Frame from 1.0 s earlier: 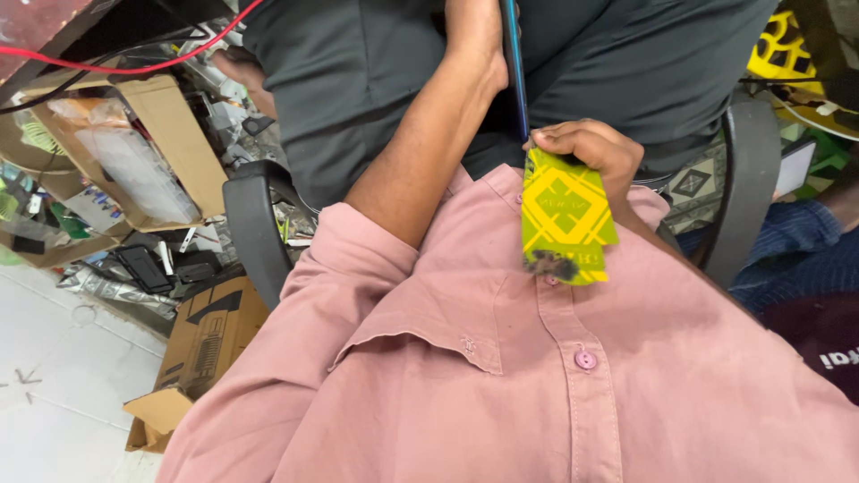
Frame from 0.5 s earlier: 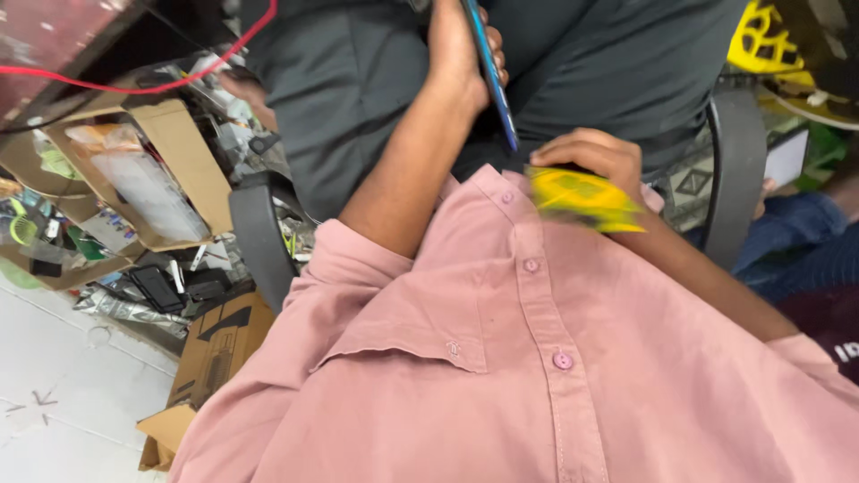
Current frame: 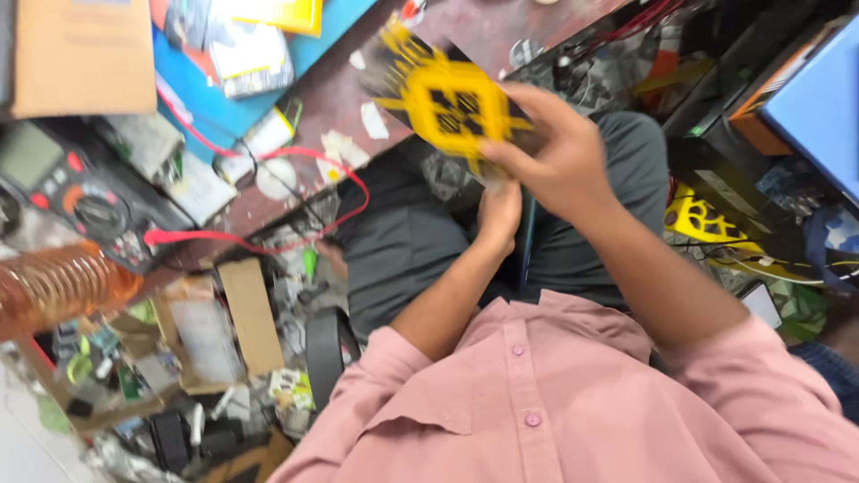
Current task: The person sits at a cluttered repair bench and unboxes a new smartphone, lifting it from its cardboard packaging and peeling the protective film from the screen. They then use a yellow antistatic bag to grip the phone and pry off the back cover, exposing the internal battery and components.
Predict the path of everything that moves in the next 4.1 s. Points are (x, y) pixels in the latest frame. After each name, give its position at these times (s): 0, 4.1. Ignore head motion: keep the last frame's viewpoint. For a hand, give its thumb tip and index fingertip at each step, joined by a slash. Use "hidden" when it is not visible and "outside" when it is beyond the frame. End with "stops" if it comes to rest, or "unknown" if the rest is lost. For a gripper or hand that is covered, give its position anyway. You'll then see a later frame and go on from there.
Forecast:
blue smartphone: (526, 239) (510, 205)
yellow and black plastic sheet: (446, 105) (360, 76)
left hand: (514, 168)/(515, 171) (516, 125)/(500, 151)

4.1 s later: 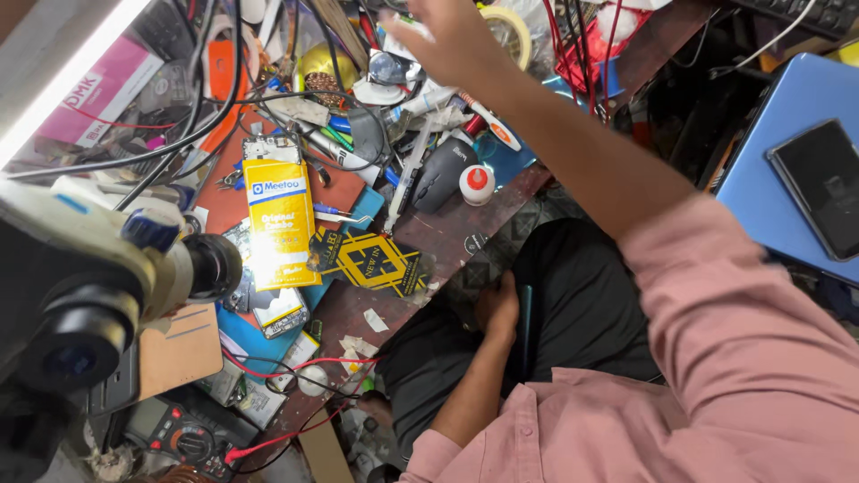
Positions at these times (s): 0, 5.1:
blue smartphone: (525, 333) (559, 312)
left hand: (508, 265)/(504, 283) (549, 261)/(538, 270)

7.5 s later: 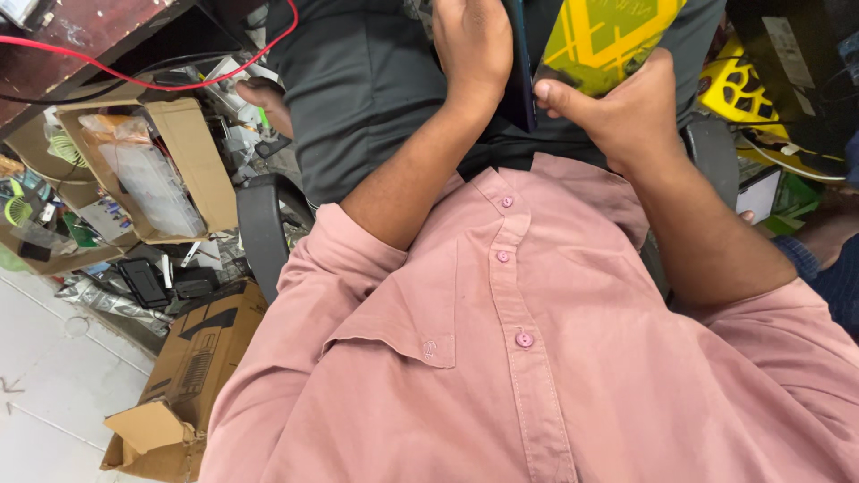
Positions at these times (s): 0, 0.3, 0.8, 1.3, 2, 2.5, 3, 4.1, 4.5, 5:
blue smartphone: (521, 56) (521, 64) (550, 89) (553, 100) (581, 117) (553, 100) (553, 104) (553, 109) (544, 122) (564, 113)
yellow and black plastic sheet: (615, 24) (610, 29) (639, 33) (643, 40) (671, 44) (690, 40) (715, 53) (714, 93) (677, 116) (706, 111)
left hand: outside/(487, 5) outside/(492, 2) (524, 5)/(535, 5) (540, 11)/(537, 26) (573, 48)/(559, 43) (530, 20)/(548, 12) (525, 20)/(552, 30) (511, 26)/(537, 51) (512, 25)/(542, 62) (529, 16)/(552, 45)
right hand: (542, 87)/(562, 72) (538, 94)/(562, 72) (571, 58)/(590, 47) (578, 41)/(593, 34) (608, 28)/(621, 34) (611, 46)/(632, 26) (595, 61)/(642, 33) (575, 83)/(620, 68) (558, 92)/(594, 74) (594, 86)/(666, 61)

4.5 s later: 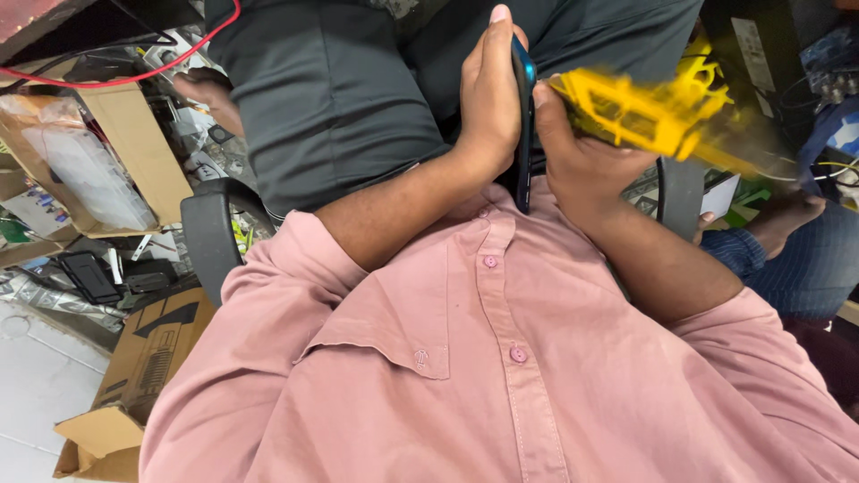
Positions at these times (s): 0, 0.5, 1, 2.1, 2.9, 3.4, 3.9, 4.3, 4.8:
blue smartphone: (525, 121) (546, 114) (534, 117) (528, 127) (571, 118) (549, 113) (551, 121) (567, 114) (577, 88)
yellow and black plastic sheet: (651, 114) (673, 110) (677, 107) (682, 41) (675, 80) (619, 95) (619, 99) (657, 110) (691, 45)
left hand: (493, 18)/(523, 58) (512, 11)/(534, 41) (501, 9)/(531, 44) (495, 37)/(518, 59) (581, 68)/(562, 62) (587, 153)/(554, 58) (584, 167)/(558, 72) (603, 136)/(568, 69) (579, 36)/(560, 40)
right hand: (541, 92)/(579, 77) (576, 86)/(648, 64) (554, 94)/(598, 76) (554, 92)/(569, 88) (594, 126)/(603, 115) (576, 144)/(578, 130) (572, 154)/(581, 128) (591, 140)/(596, 129) (587, 109)/(612, 84)

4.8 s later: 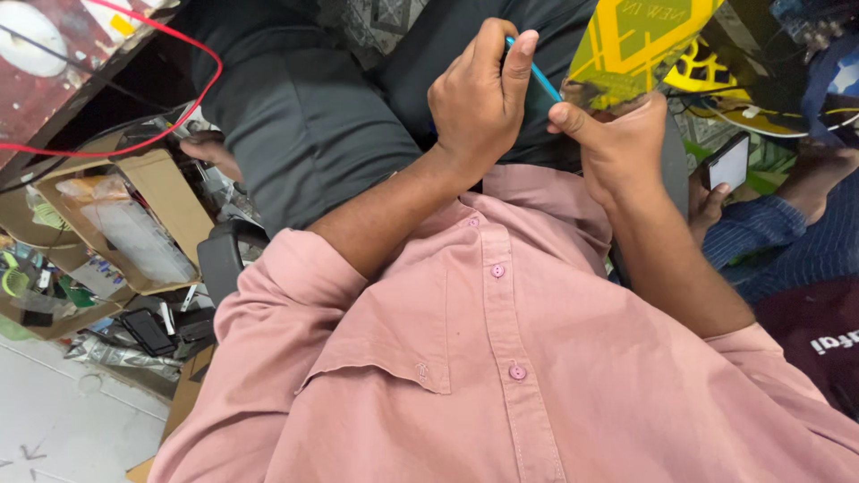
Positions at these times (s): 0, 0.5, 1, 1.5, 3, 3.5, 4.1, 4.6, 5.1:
blue smartphone: (537, 89) (542, 94) (531, 81) (453, 78) (310, 59) (275, 63) (256, 99) (518, 118) (506, 181)
yellow and black plastic sheet: (644, 27) (643, 47) (604, 167) outside (465, 117) (454, 46) hidden hidden hidden
left hand: (526, 39)/(514, 46) (532, 42)/(521, 51) (513, 16)/(503, 30) outside (116, 11)/outside (91, 61)/(143, 13) (193, 175)/(193, 111) (466, 215)/(471, 140) (441, 148)/(468, 121)
right hand: (554, 107)/(577, 79) (571, 98)/(578, 89) (532, 142)/(537, 130) (577, 83)/(574, 75) (468, 67)/(470, 59) (499, 31)/(500, 13) outside (529, 151)/(503, 53) (503, 218)/(496, 120)

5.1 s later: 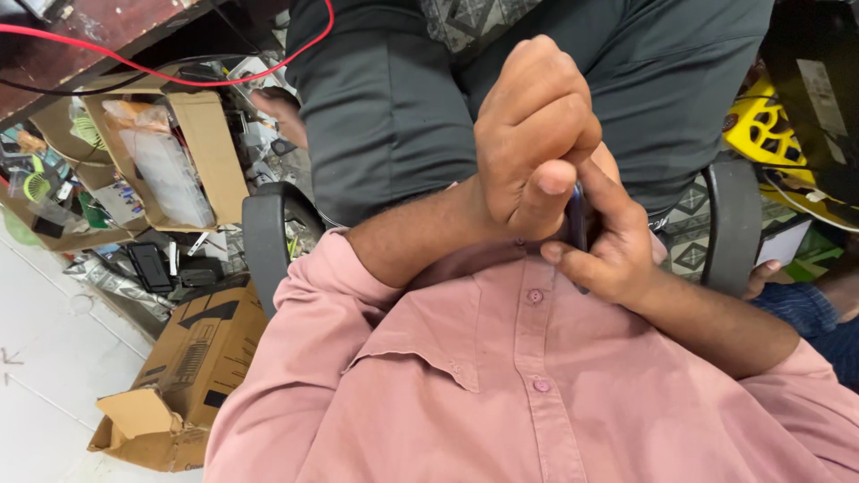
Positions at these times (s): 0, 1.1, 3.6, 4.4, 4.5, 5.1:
blue smartphone: (578, 217) (581, 198) (620, 220) (617, 226) (624, 229) (614, 240)
yellow and black plastic sheet: hidden hidden outside (722, 143) (727, 160) (725, 186)
left hand: (556, 173)/(567, 148) (594, 150)/(568, 139) (654, 252)/(645, 157) (688, 167)/(638, 145) (690, 150)/(641, 150) (644, 188)/(623, 160)
right hand: (551, 251)/(573, 151) (551, 243)/(566, 143) outside (776, 149)/(768, 137) (774, 164)/(770, 148) (718, 193)/(714, 180)

